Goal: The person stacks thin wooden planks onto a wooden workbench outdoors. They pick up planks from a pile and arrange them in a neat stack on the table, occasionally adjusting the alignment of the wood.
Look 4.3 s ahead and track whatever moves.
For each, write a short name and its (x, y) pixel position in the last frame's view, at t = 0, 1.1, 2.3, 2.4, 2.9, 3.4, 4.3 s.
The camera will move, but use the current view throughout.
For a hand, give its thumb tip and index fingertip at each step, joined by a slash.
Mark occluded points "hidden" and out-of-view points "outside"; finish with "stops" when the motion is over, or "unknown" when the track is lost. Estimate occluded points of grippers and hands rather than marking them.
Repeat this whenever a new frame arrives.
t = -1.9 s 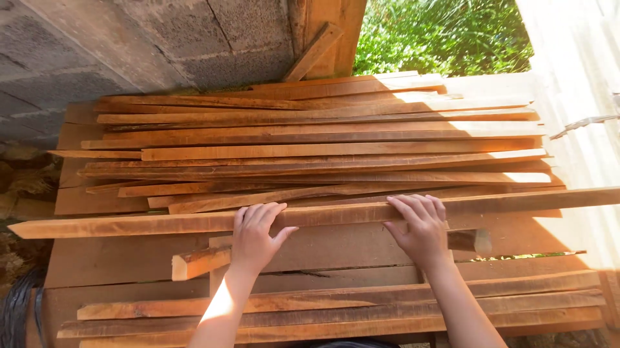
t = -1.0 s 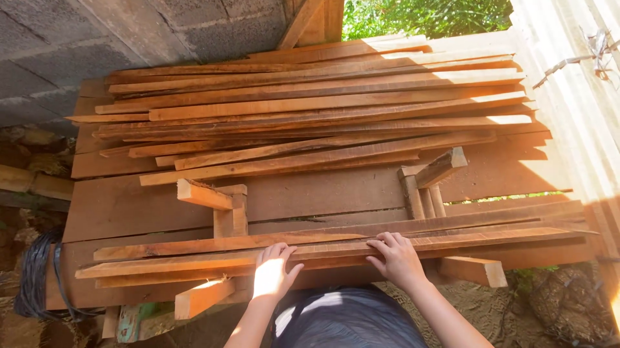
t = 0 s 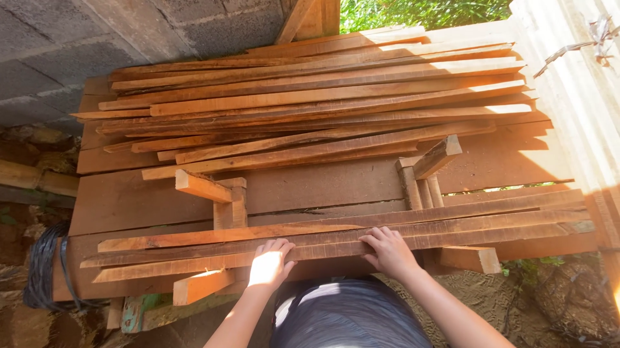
left hand: (292, 264)/(293, 248) (302, 264)/(297, 246) (312, 261)/(313, 242) (313, 261)/(314, 243) (313, 263)/(314, 247) (314, 262)/(313, 247) (302, 157)/(294, 149)
right hand: (365, 257)/(362, 238) (356, 256)/(359, 236) (311, 226)/(336, 225) (310, 227)/(336, 225) (308, 234)/(334, 229) (308, 234)/(333, 230) (322, 154)/(326, 136)

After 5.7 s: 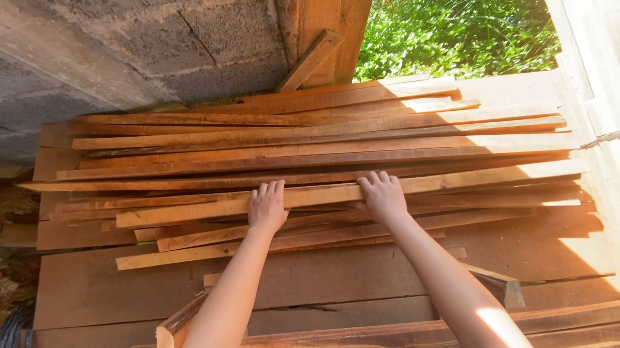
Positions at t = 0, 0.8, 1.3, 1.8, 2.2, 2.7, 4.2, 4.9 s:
long pointed wooden plank: (305, 178) (305, 178) (301, 188) (316, 205) (341, 333) outside outside outside
square-ended orange plank: (344, 192) (337, 209) stops
left hand: (285, 209)/(283, 185) (275, 197)/(270, 188) (261, 197)/(260, 188) (259, 218)/(258, 203) (288, 338)/(286, 320) outside outside/(334, 339) outside/(334, 333)
right hand: (359, 205)/(364, 179) (357, 192)/(363, 182) (359, 199)/(365, 189) (383, 214)/(385, 182) (396, 345)/(408, 309) outside outside/(363, 332) outside

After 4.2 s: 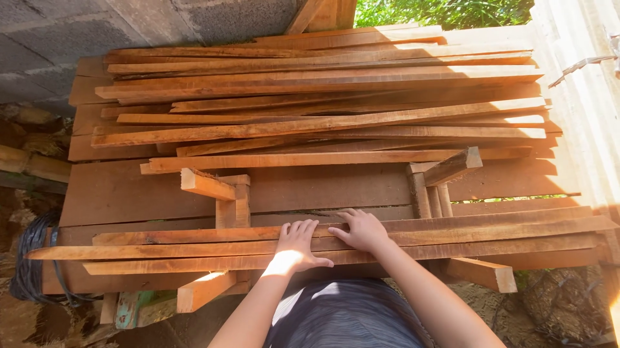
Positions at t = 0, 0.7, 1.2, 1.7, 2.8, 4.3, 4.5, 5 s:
left hand: (332, 264)/(316, 222) (328, 267)/(317, 224) (327, 268)/(317, 224) (324, 267)/(316, 224) (317, 264)/(315, 224) (323, 274)/(314, 221) (326, 268)/(319, 225) (327, 263)/(327, 231)
right hand: (333, 234)/(342, 222) (332, 253)/(339, 236) (330, 251)/(339, 234) (328, 255)/(332, 237) (326, 255)/(326, 236) (323, 245)/(325, 229) (329, 230)/(342, 218) (324, 226)/(345, 226)

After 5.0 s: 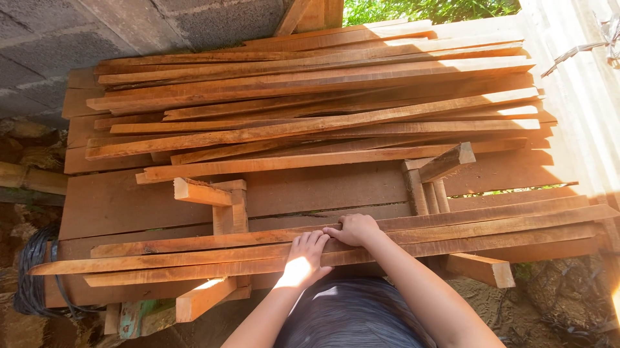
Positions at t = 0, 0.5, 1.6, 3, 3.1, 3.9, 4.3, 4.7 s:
slightly bowed wooden plank: (315, 124) (315, 124) (317, 113) (332, 242) (332, 243) (332, 242) (331, 239) (328, 237)
left hand: (329, 267)/(328, 235) (329, 269)/(325, 236) (291, 152)/(288, 133) (306, 254)/(299, 235) (307, 258)/(299, 236) (308, 263)/(300, 234) stops
right hand: (324, 230)/(346, 229) (324, 232)/(341, 225) (353, 140)/(356, 123) (364, 241)/(367, 230) (364, 243)/(366, 231) (354, 243)/(361, 228) (357, 244)/(362, 230) (346, 243)/(353, 226)

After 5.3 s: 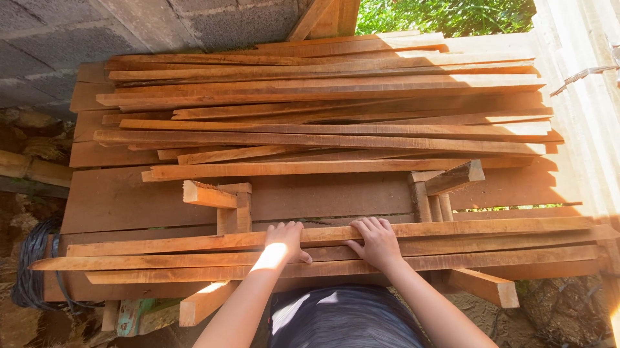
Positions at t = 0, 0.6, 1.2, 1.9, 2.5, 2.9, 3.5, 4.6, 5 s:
left hand: (310, 264)/(299, 232) (305, 258)/(299, 231) (307, 256)/(300, 229) (304, 259)/(299, 232) (315, 280)/(302, 229) (308, 272)/(301, 228) (310, 273)/(303, 229) (300, 277)/(308, 230) (305, 275)/(307, 228)
right hand: (347, 242)/(351, 224) (346, 241)/(349, 225) (346, 237)/(350, 224) (346, 241)/(353, 226) (335, 241)/(341, 226) (320, 242)/(339, 232) (325, 267)/(335, 224) (356, 275)/(349, 226) (347, 276)/(350, 225)

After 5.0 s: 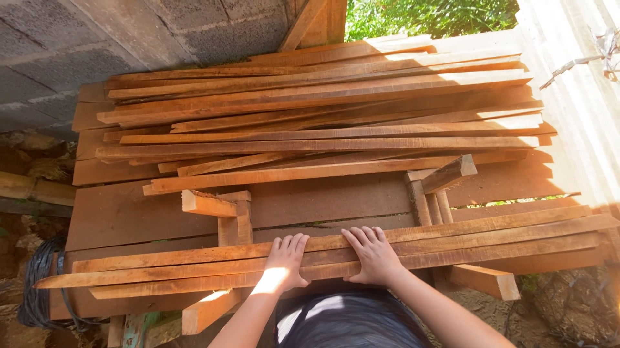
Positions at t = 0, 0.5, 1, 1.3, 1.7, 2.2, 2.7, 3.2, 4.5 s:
wooden plank with slanted end: (341, 270) (341, 270) (369, 270) (369, 271) (369, 271) (330, 278) (292, 286) (305, 285) (324, 242)
long pointed wooden plank: (327, 257) (327, 257) (355, 258) (357, 259) (358, 259) (314, 265) (275, 275) (290, 273) (312, 230)
slightly bowed wooden plank: (327, 243) (337, 242) (369, 239) (368, 240) (367, 238) (314, 250) (277, 259) (282, 254) (312, 215)
left hand: (305, 281)/(304, 234) (375, 247)/(358, 227) (420, 230)/(411, 231) (419, 237)/(411, 229) (407, 250)/(401, 225) (287, 290)/(283, 280) (221, 280)/(250, 274) (228, 281)/(255, 280) (249, 238)/(260, 240)
right hand: (347, 280)/(346, 229) (414, 265)/(405, 271) (433, 243)/(411, 241) (433, 245)/(414, 241) (428, 247)/(405, 252) (303, 257)/(308, 239) (245, 273)/(261, 256) (292, 253)/(289, 244) (394, 219)/(382, 226)

